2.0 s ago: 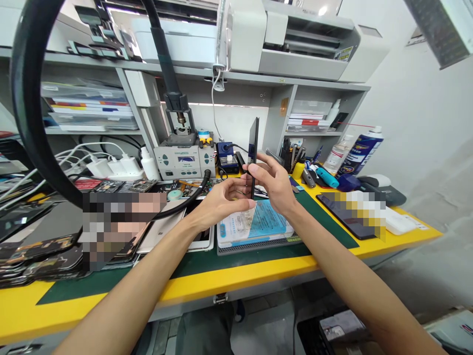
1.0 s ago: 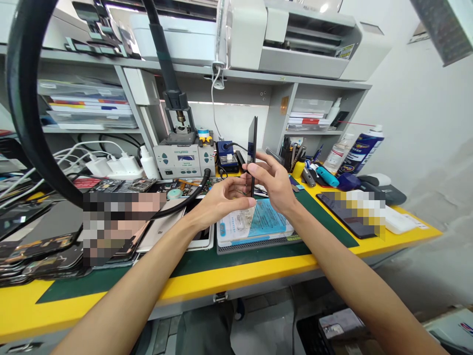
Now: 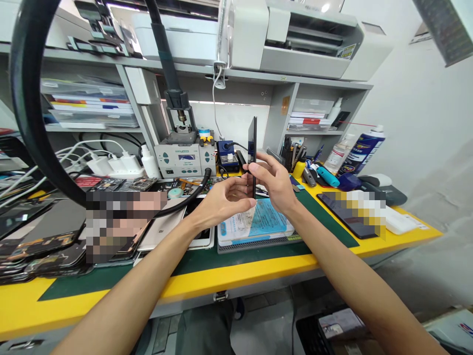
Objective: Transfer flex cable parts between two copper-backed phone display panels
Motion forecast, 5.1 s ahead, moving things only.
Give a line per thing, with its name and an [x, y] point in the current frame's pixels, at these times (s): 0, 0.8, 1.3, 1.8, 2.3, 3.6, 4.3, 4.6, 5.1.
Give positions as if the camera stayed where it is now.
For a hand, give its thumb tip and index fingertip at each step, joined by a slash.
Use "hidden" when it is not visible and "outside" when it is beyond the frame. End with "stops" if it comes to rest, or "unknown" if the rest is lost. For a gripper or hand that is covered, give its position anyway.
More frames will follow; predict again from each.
copper-backed phone display panel: [251, 158] [251, 159] [252, 158] [251, 157] [248, 155] [236, 172] [247, 184] [245, 178] [238, 171]
copper-backed phone display panel: [253, 158] [253, 159] [254, 158] [254, 157] [250, 155] [238, 172] [249, 185] [248, 179] [243, 175]
left hand: [257, 202]/[253, 185] [256, 201]/[253, 185] [256, 201]/[253, 186] [260, 200]/[253, 181] [255, 191]/[243, 169] [256, 189]/[256, 185] [256, 201]/[256, 194] [250, 193]/[249, 192] [248, 188]/[244, 183]
right hand: [251, 166]/[250, 153] [252, 166]/[249, 154] [251, 166]/[251, 154] [250, 168]/[250, 154] [246, 176]/[245, 155] [233, 184]/[244, 159] [260, 159]/[259, 160] [271, 150]/[266, 157] [259, 160]/[262, 148]

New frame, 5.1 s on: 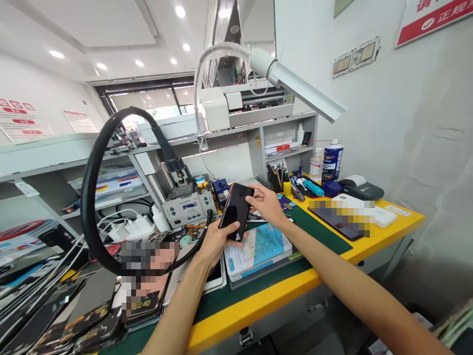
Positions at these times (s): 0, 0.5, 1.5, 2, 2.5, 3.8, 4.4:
copper-backed phone display panel: [232, 210] [231, 206] [221, 212] [220, 213] [220, 216] [228, 229] [213, 232]
copper-backed phone display panel: [236, 212] [239, 213] [238, 220] [235, 228] [239, 221] [278, 206] [275, 227]
left hand: [242, 223]/[240, 218] [242, 222]/[239, 217] [228, 210]/[238, 212] [226, 210]/[233, 215] [224, 209]/[236, 210] [236, 223]/[232, 221] [221, 222]/[218, 224]
right hand: [245, 198]/[247, 186] [250, 195]/[255, 189] [242, 205]/[247, 207] [241, 210]/[240, 211] [243, 204]/[244, 205] [264, 184]/[256, 198] [254, 210]/[253, 220]

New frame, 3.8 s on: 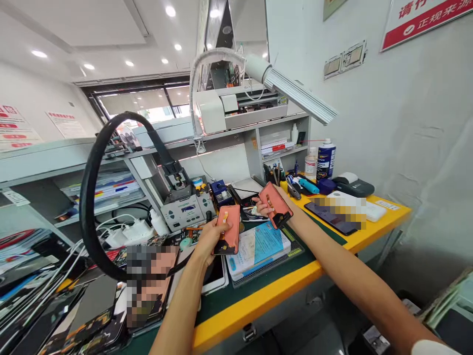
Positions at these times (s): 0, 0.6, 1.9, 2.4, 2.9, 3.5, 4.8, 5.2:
copper-backed phone display panel: [228, 230] [213, 233] [227, 244] [214, 249] [220, 253] [226, 251] stops
copper-backed phone display panel: [276, 205] [273, 226] [262, 233] [258, 235] [261, 236] stops
left hand: [235, 224]/[231, 222] [221, 223]/[218, 225] [235, 232]/[231, 236] [222, 237]/[218, 240] [228, 246]/[225, 243] [230, 246]/[227, 242] [233, 241]/[228, 241] [232, 241]/[227, 242]
right hand: [262, 185]/[254, 198] [253, 210]/[252, 220] [260, 241]/[255, 231] [258, 240]/[257, 240] [260, 245]/[256, 239] [261, 244]/[255, 239] [256, 243]/[254, 237] [255, 241]/[252, 235]

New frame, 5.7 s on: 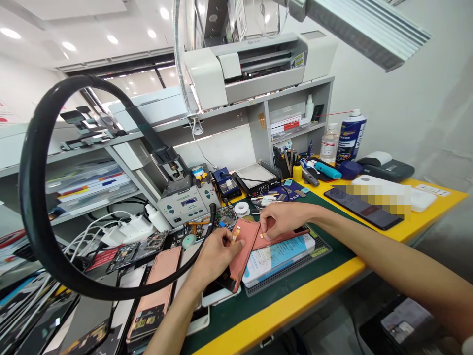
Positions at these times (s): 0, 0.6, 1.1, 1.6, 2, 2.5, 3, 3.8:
copper-backed phone display panel: [239, 254] [239, 251] [241, 250] [240, 252] [240, 252] [248, 252] [255, 252] [262, 250]
left hand: [243, 241]/[232, 246] [242, 237]/[234, 244] [243, 235]/[240, 245] [239, 237]/[239, 247] [237, 236]/[238, 245] [241, 238]/[240, 253] [249, 239]/[249, 253] [259, 231]/[249, 248]
right hand: [269, 239]/[267, 234] [268, 226]/[267, 226] [264, 225]/[265, 224] [260, 223]/[264, 221] [260, 224]/[263, 221] [259, 223]/[262, 220] [258, 225]/[262, 221] [263, 230]/[256, 226]

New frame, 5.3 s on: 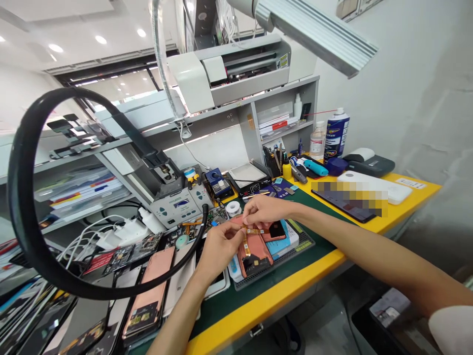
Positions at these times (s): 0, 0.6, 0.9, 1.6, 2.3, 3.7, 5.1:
left hand: [247, 228]/[246, 237] [246, 231]/[245, 236] [245, 231]/[244, 238] [245, 231]/[244, 237] [247, 232]/[244, 238] [248, 233]/[246, 237] [250, 233]/[246, 222]
right hand: [246, 225]/[248, 227] [243, 224]/[244, 223] [243, 223]/[240, 220] [252, 239]/[244, 232] [253, 235]/[250, 237] [253, 236]/[248, 237] [252, 234]/[248, 229]

